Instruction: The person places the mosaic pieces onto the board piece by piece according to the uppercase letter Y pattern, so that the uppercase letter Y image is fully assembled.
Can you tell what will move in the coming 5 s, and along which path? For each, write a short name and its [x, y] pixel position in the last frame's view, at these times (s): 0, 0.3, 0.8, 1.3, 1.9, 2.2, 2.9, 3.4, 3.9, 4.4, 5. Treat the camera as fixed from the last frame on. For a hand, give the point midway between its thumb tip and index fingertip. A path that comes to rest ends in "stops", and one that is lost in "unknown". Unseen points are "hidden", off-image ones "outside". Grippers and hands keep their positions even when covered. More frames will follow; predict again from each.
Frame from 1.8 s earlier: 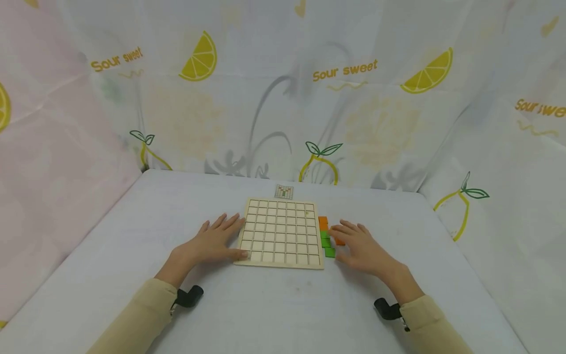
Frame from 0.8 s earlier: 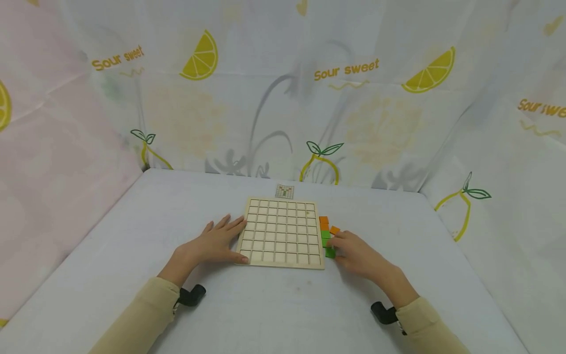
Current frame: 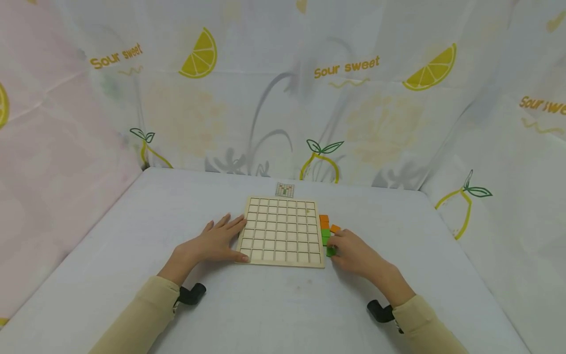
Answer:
green square mosaic tile: [331, 252] [332, 252] [332, 251] [323, 244] [312, 242] [306, 243] [291, 243] [285, 243] [281, 245] stops
right hand: [326, 256] [328, 256] [328, 254] [320, 248] [309, 245] [302, 246] [287, 245] [282, 246] stops

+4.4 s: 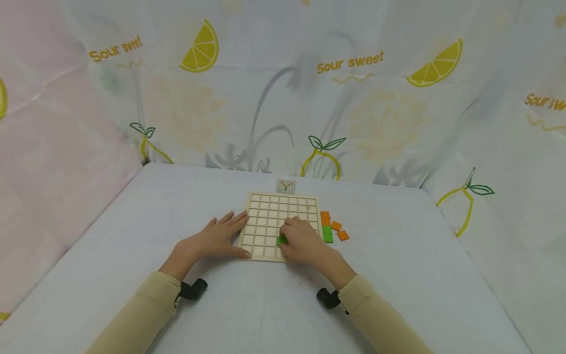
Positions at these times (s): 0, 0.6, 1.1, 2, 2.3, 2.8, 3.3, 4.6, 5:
green square mosaic tile: [328, 238] [328, 238] [328, 238] [328, 238] [328, 238] [328, 238] [329, 238] [324, 234] [316, 232]
right hand: [278, 243] [282, 243] [290, 240] [316, 237] [321, 239] [324, 240] [325, 240] [320, 237] [314, 234]

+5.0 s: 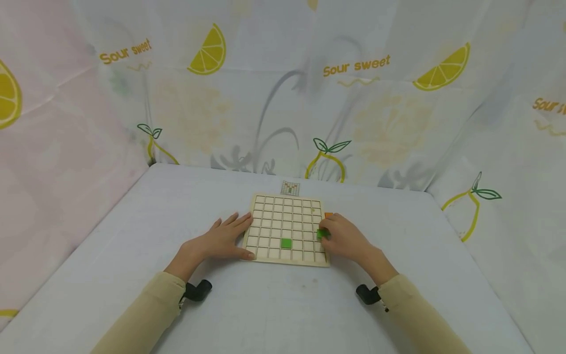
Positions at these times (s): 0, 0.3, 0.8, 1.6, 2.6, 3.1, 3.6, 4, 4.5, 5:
green square mosaic tile: [321, 234] [315, 232] [308, 227] [297, 231] [288, 233] stops
right hand: [318, 236] [311, 234] [305, 229] [292, 232] [284, 233] [283, 233] [282, 233] [285, 234] [291, 237] [300, 234]

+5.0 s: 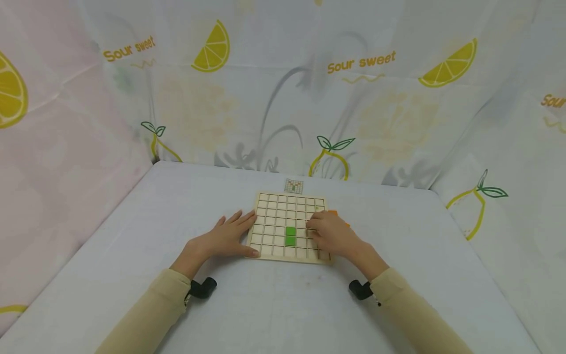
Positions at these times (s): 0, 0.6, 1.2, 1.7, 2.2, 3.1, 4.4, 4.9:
green square mosaic tile: [335, 229] [335, 229] [335, 229] [335, 229] [336, 229] [334, 227] [316, 223] [310, 221]
right hand: [304, 232] [316, 230] [324, 232] [326, 231] [329, 230] [332, 229] [312, 225] [306, 225]

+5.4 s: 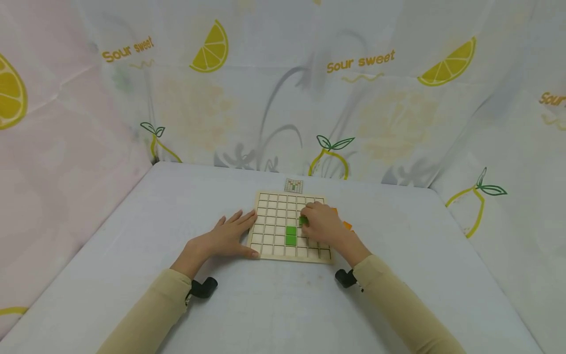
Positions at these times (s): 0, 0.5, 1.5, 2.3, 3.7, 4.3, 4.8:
green square mosaic tile: [303, 221] [298, 220] [292, 221] stops
right hand: [301, 222] [293, 222] [288, 222] [289, 224] [311, 227] [322, 225] [327, 220]

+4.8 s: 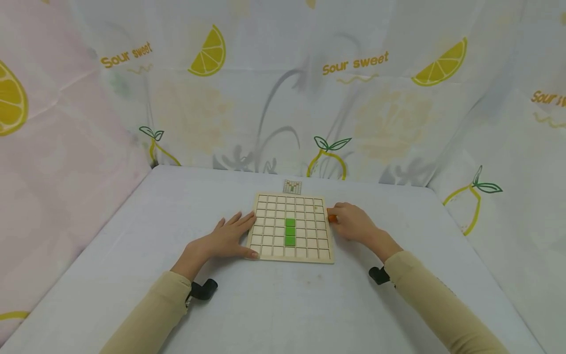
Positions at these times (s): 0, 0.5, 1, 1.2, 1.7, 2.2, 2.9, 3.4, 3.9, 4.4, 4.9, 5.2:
orange square mosaic tile: [333, 218] [332, 218] [332, 218] [333, 218] [334, 218] [327, 213] [310, 210] [300, 209] [293, 207] [286, 205] [278, 203] [275, 203]
right hand: [326, 220] [328, 219] [329, 218] [329, 218] [332, 222] [324, 216] [305, 213] [296, 211] [288, 209] [281, 208] [274, 207] [270, 206]

